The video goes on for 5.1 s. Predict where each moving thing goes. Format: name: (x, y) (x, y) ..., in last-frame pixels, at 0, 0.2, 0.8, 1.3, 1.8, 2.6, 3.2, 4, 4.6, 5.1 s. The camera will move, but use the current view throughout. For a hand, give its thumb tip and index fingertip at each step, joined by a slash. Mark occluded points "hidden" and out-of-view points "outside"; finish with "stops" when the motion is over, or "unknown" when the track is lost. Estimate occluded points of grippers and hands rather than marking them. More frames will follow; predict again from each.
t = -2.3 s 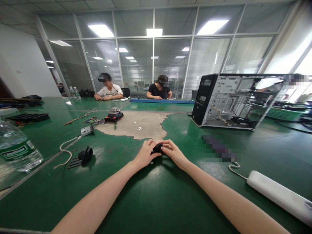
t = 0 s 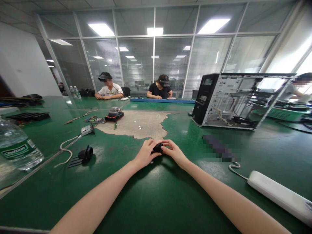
left hand: (161, 154)/(163, 142) (161, 154)/(163, 142) (160, 154)/(156, 143) (161, 155)/(155, 146) stops

